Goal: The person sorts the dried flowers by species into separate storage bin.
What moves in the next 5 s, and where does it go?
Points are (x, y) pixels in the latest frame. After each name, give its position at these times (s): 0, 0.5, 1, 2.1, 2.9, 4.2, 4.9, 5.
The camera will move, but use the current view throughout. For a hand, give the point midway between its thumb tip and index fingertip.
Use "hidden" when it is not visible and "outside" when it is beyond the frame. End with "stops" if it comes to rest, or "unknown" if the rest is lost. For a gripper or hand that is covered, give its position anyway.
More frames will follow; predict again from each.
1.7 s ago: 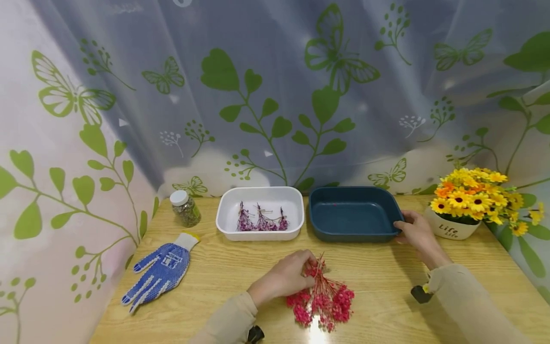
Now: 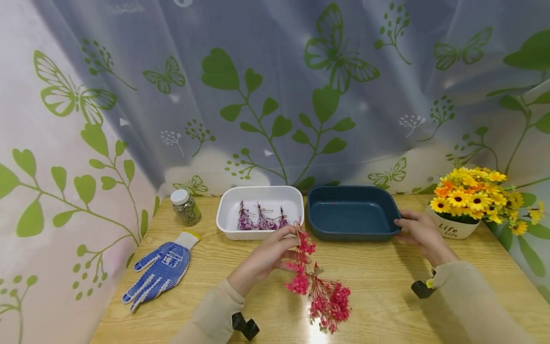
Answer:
red dried flower sprig: (302, 263) (305, 260) (302, 258) (317, 214) (323, 203) (329, 216) stops
left hand: (302, 236) (300, 233) (301, 232) (308, 194) (317, 181) (328, 195) (311, 181) (309, 181)

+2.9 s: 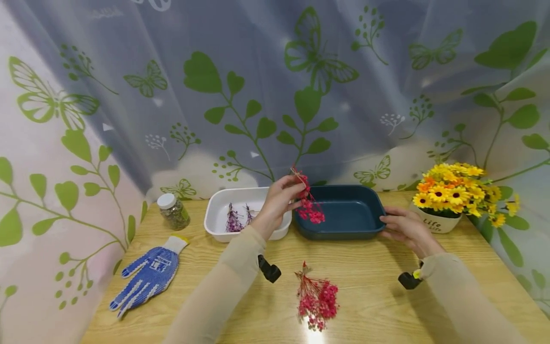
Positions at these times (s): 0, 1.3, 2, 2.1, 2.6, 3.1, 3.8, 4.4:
red dried flower sprig: (308, 203) (317, 214) stops
left hand: (304, 181) (315, 194) (298, 181) (296, 181) (298, 191) (298, 187) (317, 223) (309, 264)

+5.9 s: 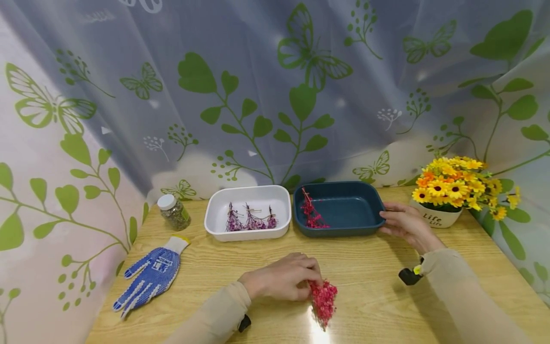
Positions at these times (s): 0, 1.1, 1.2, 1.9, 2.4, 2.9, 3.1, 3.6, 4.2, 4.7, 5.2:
red dried flower sprig: (319, 295) (319, 253) (320, 250) (319, 237) (310, 227) (313, 212) (315, 210) (319, 205) (327, 203) stops
left hand: (313, 284) (312, 249) (309, 249) (306, 231) (302, 213) (302, 194) (309, 194) (318, 192) (327, 191) stops

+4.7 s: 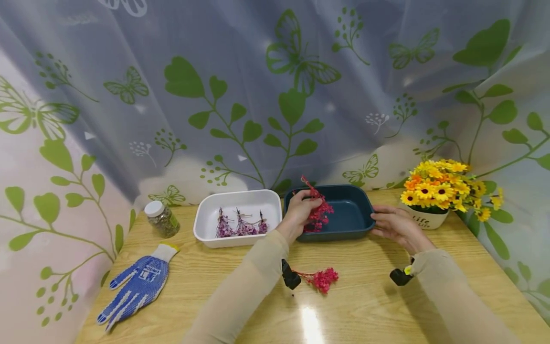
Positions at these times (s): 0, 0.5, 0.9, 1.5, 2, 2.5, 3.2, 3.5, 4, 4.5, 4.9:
red dried flower sprig: (319, 207) (320, 208) (322, 208) (311, 216) stops
left hand: (319, 195) (316, 195) (314, 197) (304, 193) (300, 191) (320, 232) (317, 268) (311, 270) (308, 272) (307, 267) (314, 260)

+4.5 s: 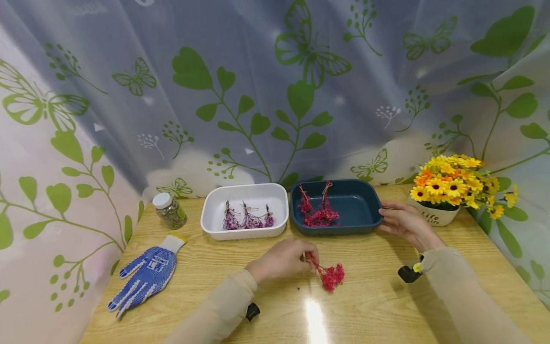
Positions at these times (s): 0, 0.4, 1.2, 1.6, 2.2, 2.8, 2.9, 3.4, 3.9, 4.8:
red dried flower sprig: (329, 274) (328, 271) (336, 299) (341, 313) (346, 296) (345, 258) (345, 253) (346, 229) (341, 212) (347, 204)
left hand: (313, 262) (321, 255) (332, 284) (342, 301) (341, 289) (352, 258) (351, 251) (347, 225) (342, 208) (349, 195)

